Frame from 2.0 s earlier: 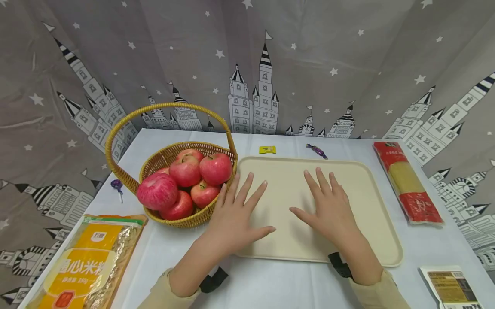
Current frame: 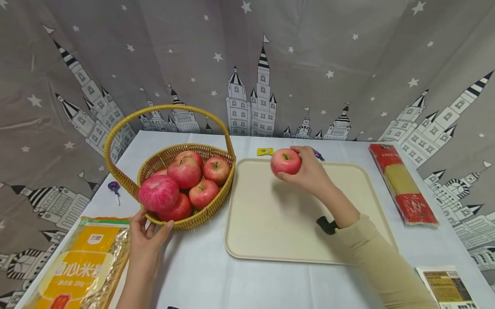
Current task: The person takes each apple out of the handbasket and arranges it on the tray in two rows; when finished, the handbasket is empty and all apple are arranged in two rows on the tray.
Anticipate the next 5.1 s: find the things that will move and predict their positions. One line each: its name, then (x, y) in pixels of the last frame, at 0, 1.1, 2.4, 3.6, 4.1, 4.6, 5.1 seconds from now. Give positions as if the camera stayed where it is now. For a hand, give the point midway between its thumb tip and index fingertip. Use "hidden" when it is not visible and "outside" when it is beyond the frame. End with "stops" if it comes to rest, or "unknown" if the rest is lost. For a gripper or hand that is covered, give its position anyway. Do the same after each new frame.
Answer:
red apple: (285, 162) (358, 171) stops
red apple: (185, 173) (185, 173) (185, 173) (222, 166) (317, 167) stops
right hand: (276, 161) (348, 166) (216, 169) (215, 163) (306, 163) (311, 164) (289, 157)

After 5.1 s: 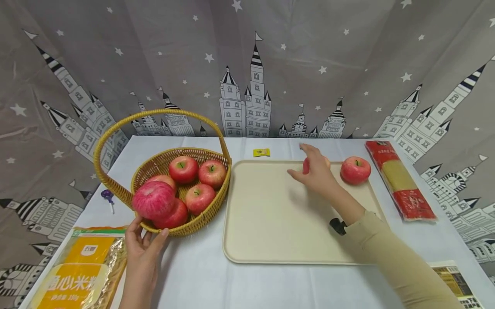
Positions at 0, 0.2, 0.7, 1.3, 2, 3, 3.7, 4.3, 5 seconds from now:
streaked pink-red apple: (154, 200) (154, 200) (154, 200) (162, 189) (281, 161) (282, 166) stops
red apple: (200, 199) (200, 199) (200, 199) (200, 199) (200, 199) (200, 199) (195, 198) (222, 165) (240, 168)
right hand: (285, 158) (254, 165) (172, 187) (154, 185) (268, 158) (216, 174) (185, 199) (209, 163) (228, 164)

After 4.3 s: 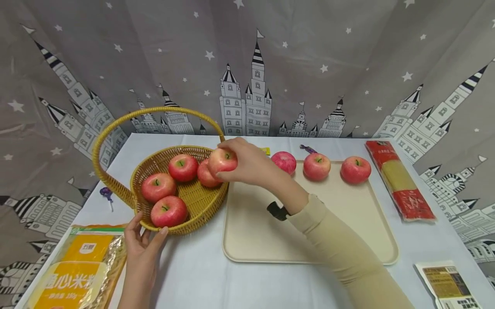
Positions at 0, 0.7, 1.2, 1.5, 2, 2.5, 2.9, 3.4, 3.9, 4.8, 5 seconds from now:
red apple: (222, 163) (240, 167) stops
red apple: (207, 174) (207, 174) (207, 174) (207, 174) (207, 171) (203, 172) (246, 169) (362, 200) (365, 202) stops
right hand: (209, 162) (228, 163) (226, 154) (206, 167) (195, 171) (191, 172) (234, 170) (345, 194) (351, 197) (232, 188) (191, 198)

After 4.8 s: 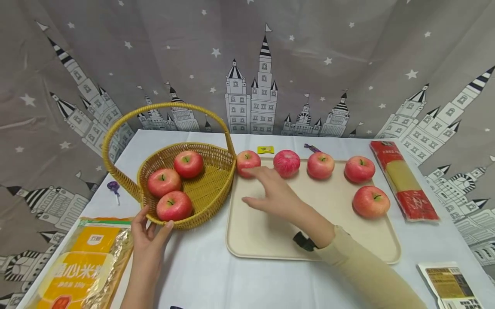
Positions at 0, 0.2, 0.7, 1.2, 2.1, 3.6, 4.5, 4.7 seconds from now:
red apple: (174, 207) (174, 207) (172, 207) (170, 200) (321, 193) (317, 188) stops
right hand: (236, 184) (196, 193) (161, 203) (161, 198) (309, 189) (210, 161) (179, 159) (178, 163)

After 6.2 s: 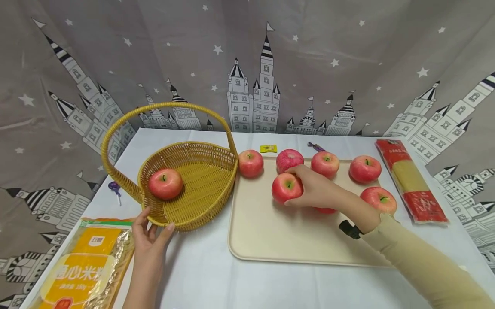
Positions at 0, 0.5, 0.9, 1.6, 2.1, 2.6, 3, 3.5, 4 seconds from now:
red apple: (166, 184) (166, 184) (166, 184) (166, 184) (164, 183) (163, 185) (164, 183) (229, 177) (244, 196)
right hand: (275, 187) (271, 193) (270, 187) (200, 171) (160, 177) (158, 185) (157, 183) (218, 174) (233, 194)

